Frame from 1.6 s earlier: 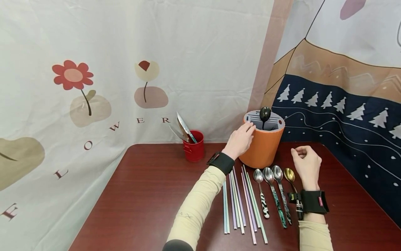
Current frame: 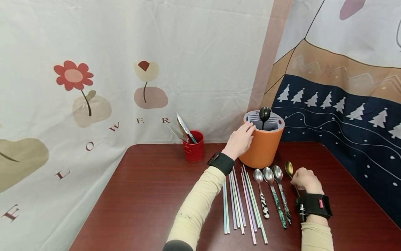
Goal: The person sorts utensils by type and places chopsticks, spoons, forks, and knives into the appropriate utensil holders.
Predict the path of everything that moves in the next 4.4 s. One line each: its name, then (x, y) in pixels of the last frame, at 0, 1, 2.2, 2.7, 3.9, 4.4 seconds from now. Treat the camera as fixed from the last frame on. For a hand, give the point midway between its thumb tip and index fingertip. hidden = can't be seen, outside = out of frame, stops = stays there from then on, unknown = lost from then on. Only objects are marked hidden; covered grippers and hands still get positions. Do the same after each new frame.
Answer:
gold spoon: (294, 181) (295, 160) (316, 127) (289, 120) (261, 123) (261, 123)
right hand: (298, 185) (299, 155) (320, 122) (292, 116) (286, 133) (286, 148)

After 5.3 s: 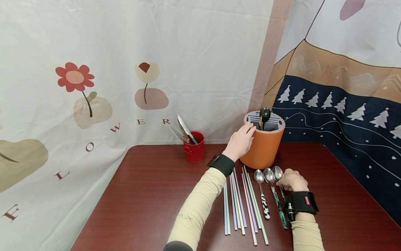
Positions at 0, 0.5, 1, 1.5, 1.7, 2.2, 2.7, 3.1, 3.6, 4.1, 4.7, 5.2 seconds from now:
silver spoon with dark handle: (283, 192) (284, 193) (288, 188) (291, 178) (292, 170) (295, 155) (305, 146) (314, 145) (314, 145) (305, 138) (290, 120) (278, 123)
right hand: (284, 188) (287, 189) (290, 185) (292, 173) (294, 165) (301, 152) (309, 145) (316, 140) (316, 141) (308, 134) (296, 116) (281, 124)

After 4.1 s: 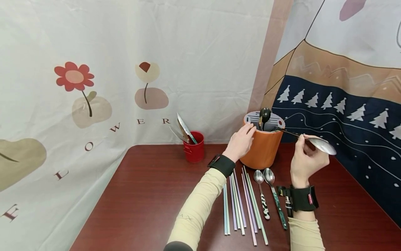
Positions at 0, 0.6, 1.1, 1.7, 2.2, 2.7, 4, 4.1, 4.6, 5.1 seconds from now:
silver spoon with dark handle: (305, 138) (290, 120) (278, 123) (270, 127) stops
silver spoon with green handle: (276, 198) (276, 198) (276, 198) (276, 198) (276, 198) (276, 198) (275, 196) (275, 195) (278, 177) (284, 156)
right hand: (308, 134) (295, 116) (281, 124) (286, 129) (284, 144) (282, 157) (275, 190) (276, 189) (280, 172) (287, 153)

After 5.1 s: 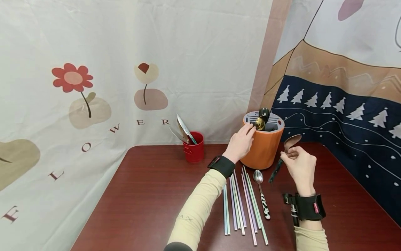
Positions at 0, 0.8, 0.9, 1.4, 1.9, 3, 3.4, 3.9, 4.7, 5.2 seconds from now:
silver spoon with green handle: (284, 157) (307, 144) (309, 144) (302, 136) (289, 121) (274, 122) stops
right hand: (288, 154) (309, 141) (311, 140) (306, 132) (294, 117) (279, 125) (281, 128) (278, 139) (266, 164) (262, 187)

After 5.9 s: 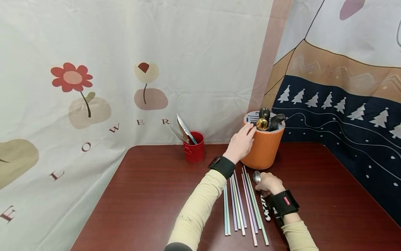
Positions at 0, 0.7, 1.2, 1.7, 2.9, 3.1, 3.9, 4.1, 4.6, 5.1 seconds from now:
spoon with black-and-white handle: (262, 195) (264, 192) (262, 191) (262, 191) (273, 160) (275, 153) (295, 124) (288, 118) (283, 118) (284, 115)
right hand: (261, 191) (264, 185) (264, 189) (260, 193) (274, 159) (277, 153) (296, 122) (289, 117) (283, 119) (285, 117)

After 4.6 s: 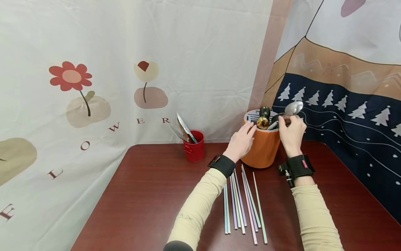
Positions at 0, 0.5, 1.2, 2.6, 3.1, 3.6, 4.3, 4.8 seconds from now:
left hand: (258, 132) (258, 132) (259, 132) (258, 132) (259, 133) (261, 134) (249, 138) (226, 179)
right hand: (284, 118) (286, 116) (279, 124) (286, 120) (280, 120) (280, 118) (276, 126) (277, 127)

